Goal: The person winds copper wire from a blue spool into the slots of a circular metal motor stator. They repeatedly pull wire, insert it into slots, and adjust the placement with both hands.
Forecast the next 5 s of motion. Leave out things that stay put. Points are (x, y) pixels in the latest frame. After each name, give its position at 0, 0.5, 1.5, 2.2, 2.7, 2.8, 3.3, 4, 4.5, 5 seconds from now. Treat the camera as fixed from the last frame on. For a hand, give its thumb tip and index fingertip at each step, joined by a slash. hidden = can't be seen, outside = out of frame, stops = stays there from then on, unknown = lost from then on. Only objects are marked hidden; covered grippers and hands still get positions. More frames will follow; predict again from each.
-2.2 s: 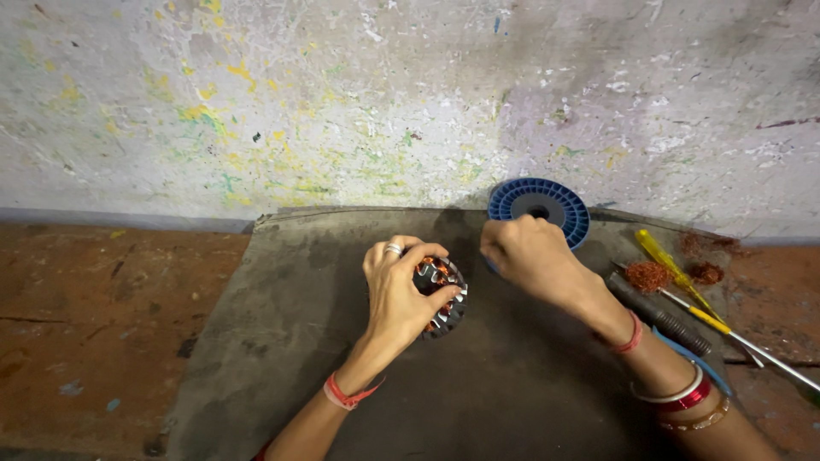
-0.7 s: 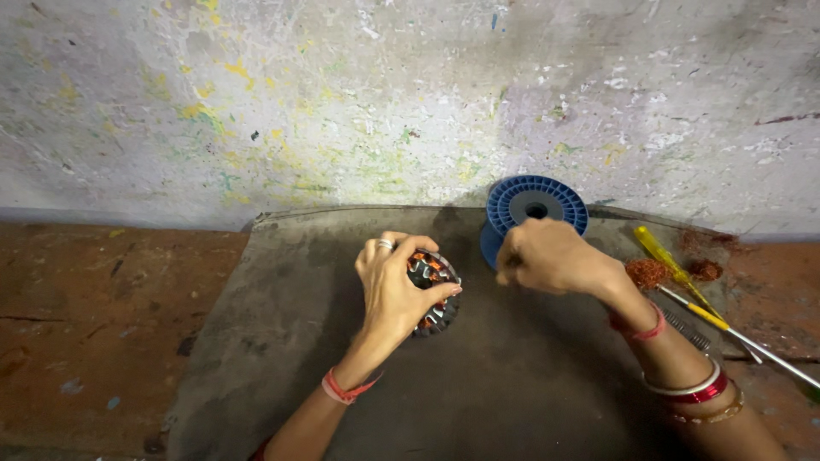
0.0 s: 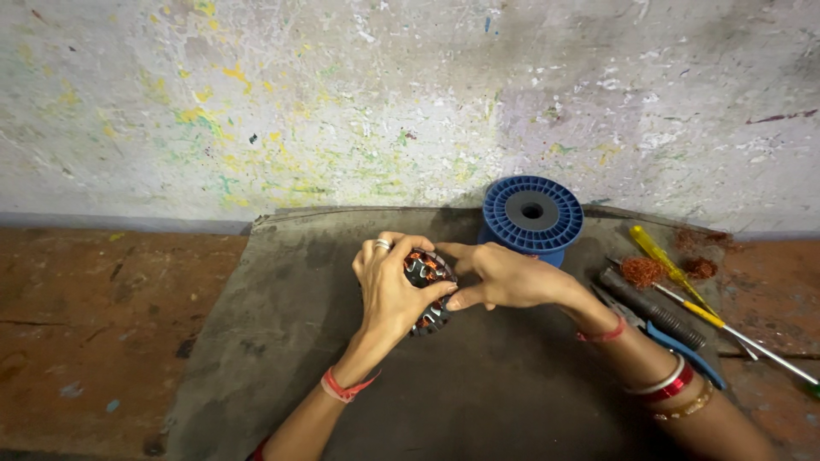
thin copper wire strand: (452, 288) (453, 257) (459, 281) (518, 261) (456, 281) (461, 284) (498, 261) (455, 272) (473, 279) (488, 245)
right hand: (450, 309)/(437, 247) (458, 250)/(452, 256) (465, 293)/(454, 276) (534, 260)/(532, 259) (459, 298)/(446, 253) (469, 291)/(465, 284) (512, 258)/(502, 250) (464, 282)/(455, 259) (482, 280)/(481, 280) (500, 249)/(491, 205)

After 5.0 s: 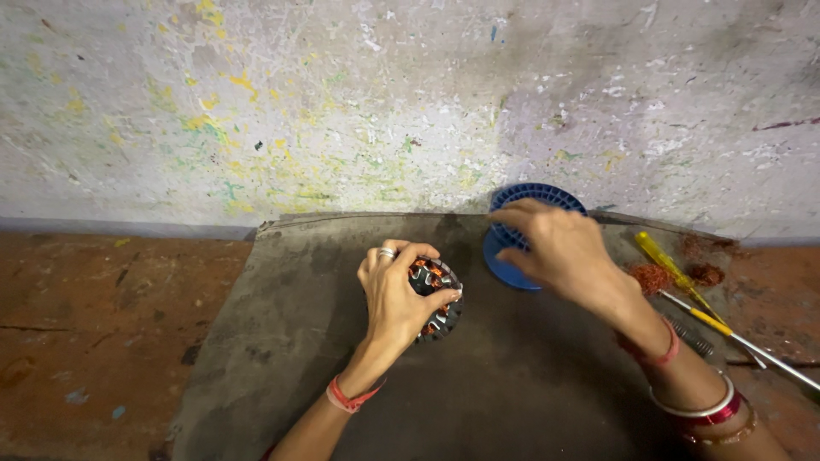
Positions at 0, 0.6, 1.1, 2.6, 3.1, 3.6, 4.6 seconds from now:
thin copper wire strand: (492, 254) (468, 263) (497, 260) (512, 247) (466, 291) (486, 295) (516, 270)
left hand: (456, 296)/(434, 260) (455, 297)/(433, 260) (456, 296)/(434, 260) (455, 295)/(435, 260) (454, 295)/(434, 261) (457, 296)/(436, 257) (542, 426)/(507, 413)
right hand: (504, 257)/(495, 213) (477, 260)/(477, 262) (501, 260)/(498, 229) (523, 250)/(516, 220) (473, 300)/(463, 283) (495, 294)/(483, 294) (535, 275)/(521, 261)

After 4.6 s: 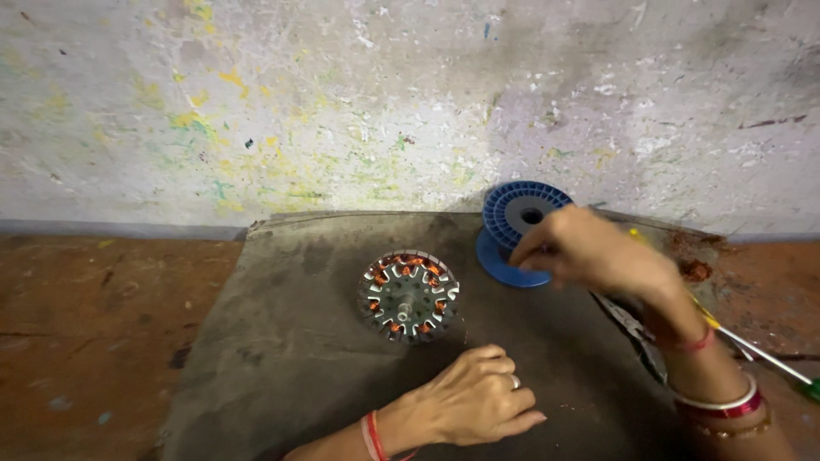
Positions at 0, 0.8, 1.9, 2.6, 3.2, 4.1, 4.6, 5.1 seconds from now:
blue wire spool: (523, 230) (523, 230) (523, 230) (526, 230) (541, 234) (544, 240) (561, 236) (549, 239)
thin copper wire strand: (510, 266) (518, 389) (503, 351) (518, 352) (520, 363) (523, 368) (524, 369) (521, 358)
left hand: (537, 422)/(503, 410) (513, 408)/(495, 409) (507, 341)/(517, 338) (514, 353)/(516, 357) (516, 363)/(516, 367) (519, 370)/(520, 369) (520, 367)/(519, 368) (517, 362)/(518, 361)
right hand: (529, 272)/(515, 257) (558, 255)/(568, 239) (502, 396)/(508, 394) (485, 230)/(526, 221) (555, 261)/(574, 230) (509, 249)/(560, 232) (544, 259)/(586, 235) (573, 264)/(557, 231)

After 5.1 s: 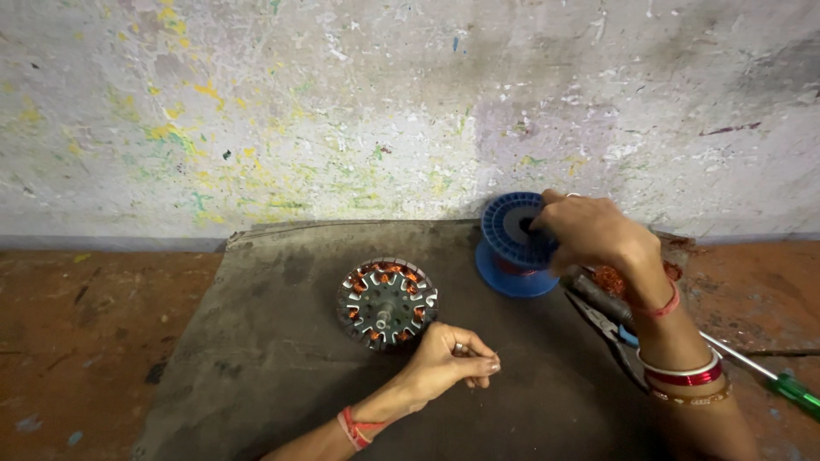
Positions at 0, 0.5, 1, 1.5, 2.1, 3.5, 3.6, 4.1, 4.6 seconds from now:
thin copper wire strand: (498, 362) (502, 364) (507, 367) (504, 368) (502, 371) (502, 370) (503, 368) (513, 404) (509, 385)
left hand: (495, 366)/(496, 366) (497, 365)/(498, 366) (499, 373)/(502, 370) (501, 381)/(499, 381) (499, 373)/(499, 374) (499, 370)/(496, 376) (499, 370)/(497, 379) (505, 405)/(497, 411) (505, 390)/(498, 399)
right hand: (548, 268)/(532, 236) (540, 272)/(531, 231) (531, 276)/(532, 235) (500, 267)/(537, 241) (540, 268)/(542, 238) (540, 254)/(531, 229) (518, 272)/(541, 240) (500, 264)/(535, 239) (539, 274)/(522, 229)

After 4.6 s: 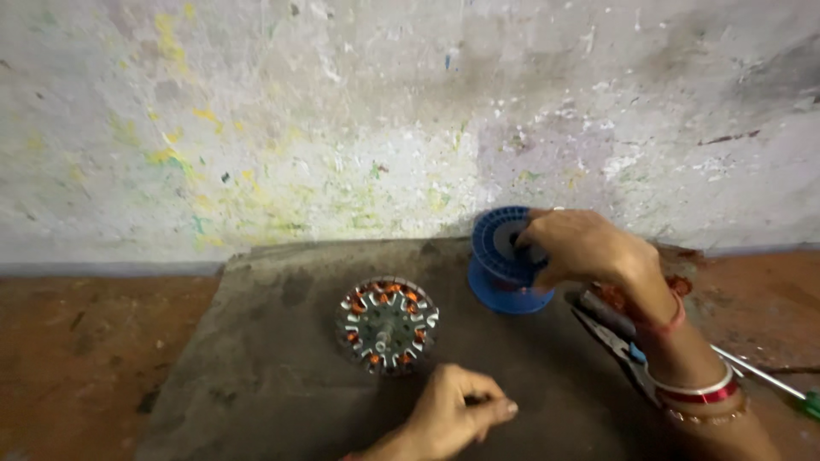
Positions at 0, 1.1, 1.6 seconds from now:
thin copper wire strand: (515, 406) (515, 406) (503, 386)
left hand: (511, 412)/(504, 422) (509, 415)/(498, 408) (499, 398)/(493, 380)
right hand: (541, 287)/(521, 241) (520, 287)/(517, 230) (520, 291)/(493, 218)

